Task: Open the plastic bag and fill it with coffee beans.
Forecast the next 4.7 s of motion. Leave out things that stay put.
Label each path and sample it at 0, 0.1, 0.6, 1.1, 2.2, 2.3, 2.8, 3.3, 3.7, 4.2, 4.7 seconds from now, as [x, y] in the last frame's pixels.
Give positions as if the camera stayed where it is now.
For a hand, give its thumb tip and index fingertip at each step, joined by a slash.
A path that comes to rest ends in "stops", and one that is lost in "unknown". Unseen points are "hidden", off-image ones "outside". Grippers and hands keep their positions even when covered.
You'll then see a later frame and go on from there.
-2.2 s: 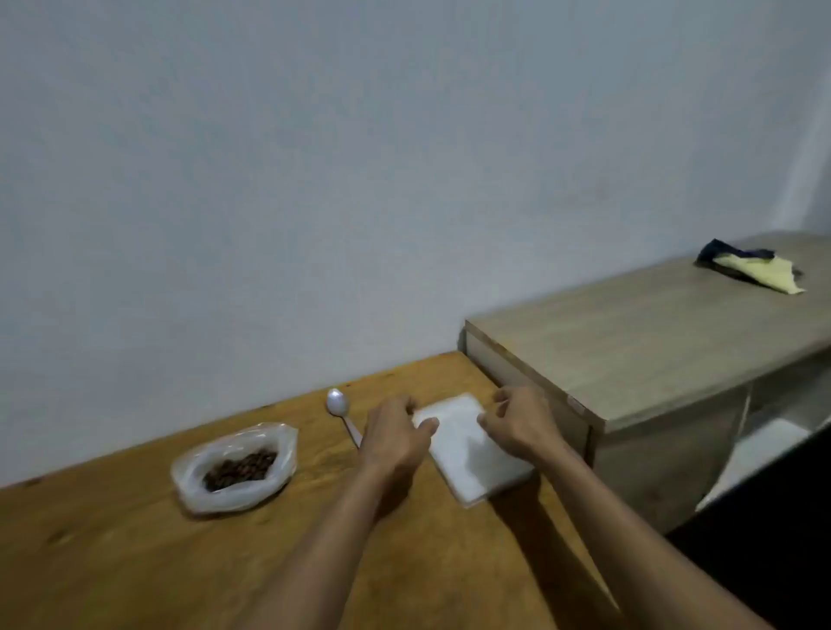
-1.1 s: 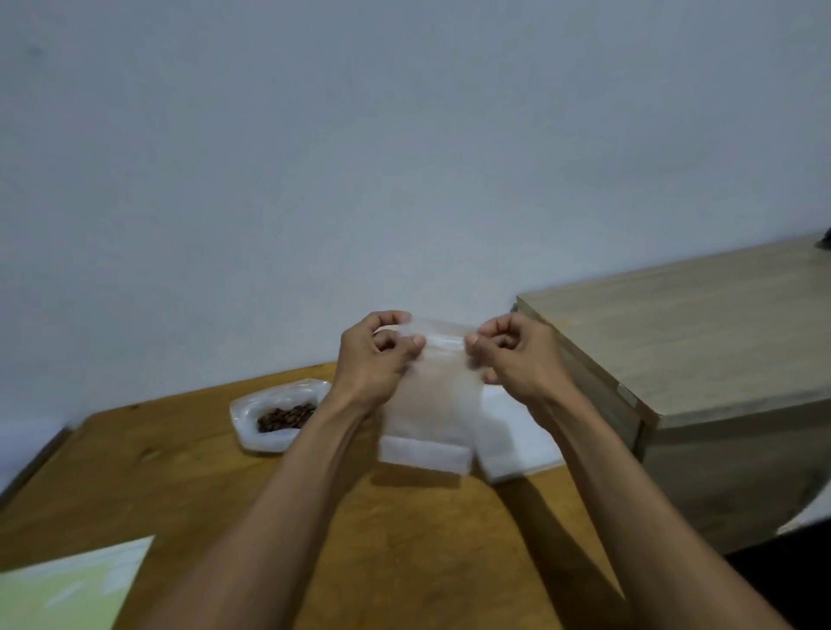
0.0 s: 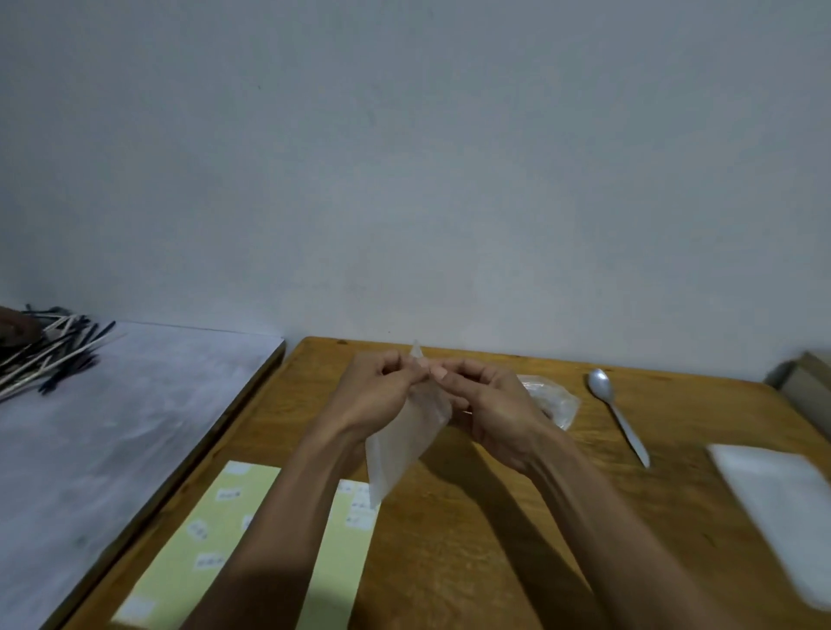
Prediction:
translucent zip pouch: [408, 431] [417, 433] [453, 450] [447, 462] [442, 429] [442, 429] [461, 425] [456, 422] [460, 428] stops
metal spoon: [615, 412] [615, 412] [615, 412] [615, 412] [615, 412] [615, 412] [614, 407] [604, 345] [566, 405] [567, 403] [570, 391]
left hand: [425, 360]/[427, 384] [436, 365]/[439, 390] [475, 377]/[461, 420] [451, 400]/[440, 431] [476, 486]/[466, 384] [469, 482]/[458, 385] [505, 453]/[462, 378] [495, 443]/[459, 372] [500, 456]/[463, 379] stops
right hand: [434, 372]/[421, 372] [443, 375]/[430, 378] [473, 394]/[470, 413] [490, 404]/[490, 410] [459, 432]/[435, 402] [462, 435]/[436, 401] [623, 423]/[638, 428] [639, 339]/[625, 351] [583, 389]/[577, 395] [605, 396]/[598, 400] [601, 372]/[589, 389]

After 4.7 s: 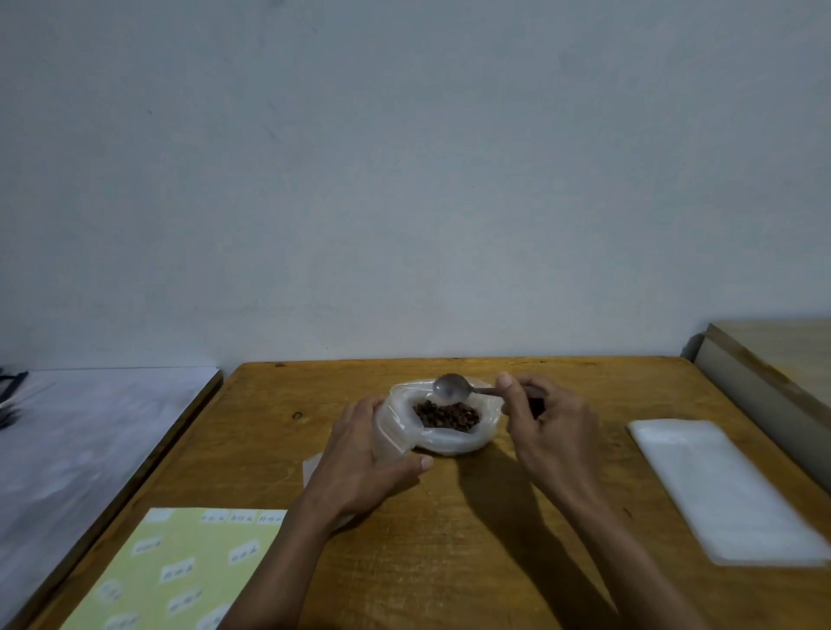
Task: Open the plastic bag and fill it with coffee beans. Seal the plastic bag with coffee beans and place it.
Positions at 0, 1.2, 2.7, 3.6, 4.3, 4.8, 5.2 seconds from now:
translucent zip pouch: [387, 442] [410, 451] [373, 434] [387, 443] [334, 583] [315, 628] [341, 591]
metal spoon: [483, 391] [501, 420] [478, 417] hidden [489, 425] stops
left hand: [430, 459]/[389, 393] [453, 477]/[399, 400] [427, 443]/[365, 387] [351, 384]/[352, 387] [322, 480]/[332, 494] [330, 522]/[291, 529] [366, 478]/[341, 444]
right hand: [504, 370]/[494, 388] [529, 414]/[517, 423] [486, 404]/[502, 402] [398, 392]/[408, 381] [380, 477]/[385, 502] [359, 527]/[380, 518] [387, 490]/[414, 454]

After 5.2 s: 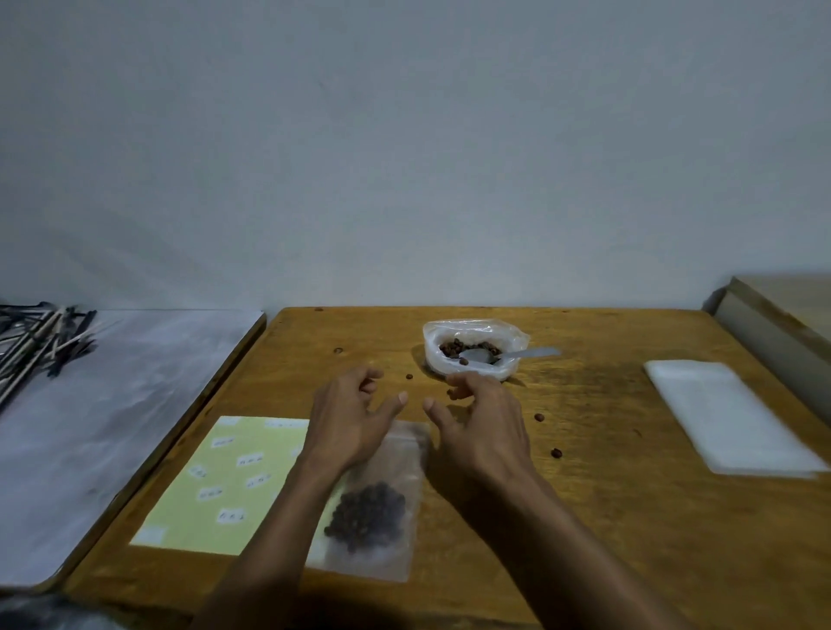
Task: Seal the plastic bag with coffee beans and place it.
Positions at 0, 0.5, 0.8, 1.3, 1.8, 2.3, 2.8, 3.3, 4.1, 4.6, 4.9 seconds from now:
translucent zip pouch: [730, 416] [730, 416] [732, 405] [751, 381] [647, 393] [443, 334] [444, 325] [452, 353] [438, 331] [456, 344] [452, 348]
left hand: [406, 390]/[383, 365] [647, 382]/[634, 362] [711, 410]/[670, 386] [714, 393]/[667, 356] [628, 342]/[627, 324] [459, 270]/[436, 305] [438, 284]/[437, 310] [459, 283]/[446, 324] [482, 358]/[436, 300] [482, 393]/[466, 309] [471, 391]/[458, 316]
right hand: [425, 398]/[448, 373] [694, 373]/[700, 365] [720, 405]/[757, 408] [773, 373]/[773, 386] [678, 329]/[682, 309] [443, 311]/[443, 306] [451, 304]/[437, 305] [457, 308]/[449, 325] [473, 328]/[454, 313] [458, 355]/[448, 331] [460, 344]/[452, 330]

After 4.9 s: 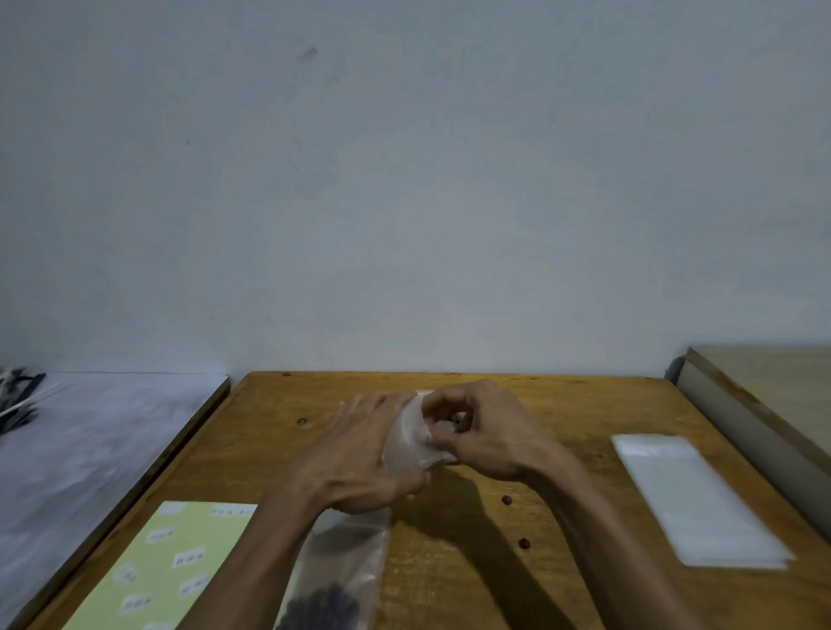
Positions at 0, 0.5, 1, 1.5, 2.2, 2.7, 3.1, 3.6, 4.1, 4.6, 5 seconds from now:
translucent zip pouch: [409, 439] [386, 447] [392, 450] [393, 451] [397, 452] stops
metal spoon: hidden [476, 430] [471, 423] [488, 416] [489, 413] [488, 418] [479, 431] [490, 421] [489, 403] [477, 430] [491, 409]
left hand: [433, 479]/[422, 393] [414, 487]/[400, 412] [421, 479]/[395, 411] [422, 480]/[395, 407] [430, 483]/[407, 415] stops
right hand: [422, 428]/[415, 411] [484, 435]/[493, 437] [494, 406]/[487, 410] [499, 422]/[496, 418] [527, 406]/[519, 410] [507, 409]/[496, 413] [508, 431]/[499, 433] [519, 419]/[511, 420] [512, 394]/[500, 401] [504, 428]/[495, 430] [527, 403]/[518, 406]

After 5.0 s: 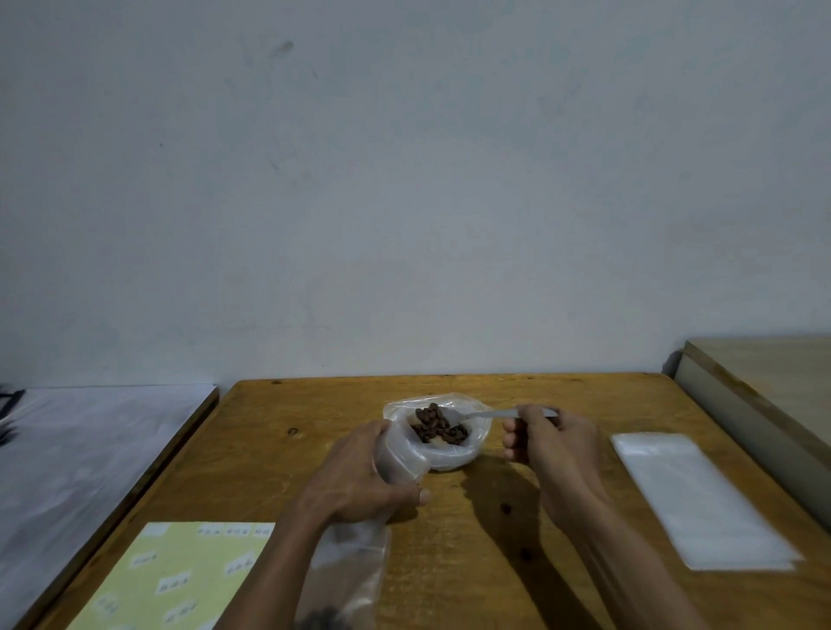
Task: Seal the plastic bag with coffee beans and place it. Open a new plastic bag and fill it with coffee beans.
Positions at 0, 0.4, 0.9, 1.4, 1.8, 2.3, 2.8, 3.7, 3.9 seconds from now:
translucent zip pouch: [396, 461] [386, 448] [368, 424] [398, 428] [425, 453] [433, 511] [418, 622] [404, 580] [404, 580]
translucent zip pouch: hidden hidden hidden hidden hidden hidden [741, 533] [741, 533] [699, 493]
left hand: [432, 496]/[398, 420] [426, 476]/[387, 400] [410, 435]/[362, 362] [354, 377]/[359, 376] [404, 403]/[407, 396] [411, 440]/[415, 442] [419, 532]/[389, 518] [587, 444]/[572, 425] [663, 488]/[639, 459]
right hand: [523, 408]/[513, 411] [515, 387]/[501, 399] [392, 414]/[401, 404] [438, 375]/[440, 374] [430, 404]/[429, 401] [458, 438]/[448, 445] [440, 538]/[452, 532] [621, 439]/[625, 427] [690, 485]/[725, 464]

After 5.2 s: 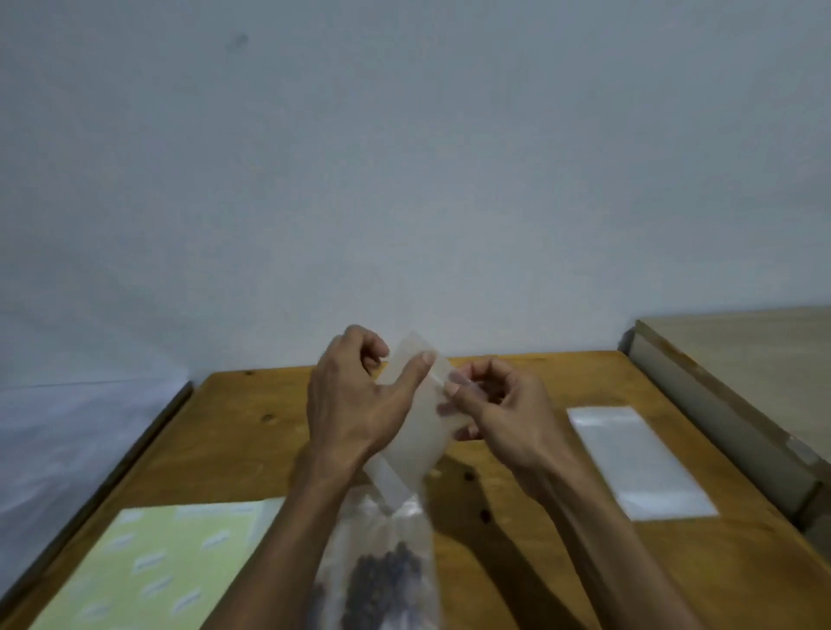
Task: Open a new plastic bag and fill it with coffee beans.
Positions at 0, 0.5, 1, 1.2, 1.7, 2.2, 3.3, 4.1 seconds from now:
translucent zip pouch: [415, 422] [398, 403] [420, 401] [422, 401] [422, 409] [438, 407] [423, 424] [399, 416]
left hand: [430, 355]/[391, 356] [403, 352]/[400, 379] [415, 359]/[414, 380] [423, 348]/[417, 379] [435, 358]/[412, 399] [414, 386]/[394, 413] [451, 464]/[438, 367] [425, 448]/[400, 399]
right hand: [445, 383]/[454, 387] [406, 377]/[395, 372] [420, 372]/[404, 373] [423, 370]/[406, 370] [423, 376]/[415, 395] [459, 375]/[458, 376] [432, 441]/[420, 419] [473, 385]/[478, 382]

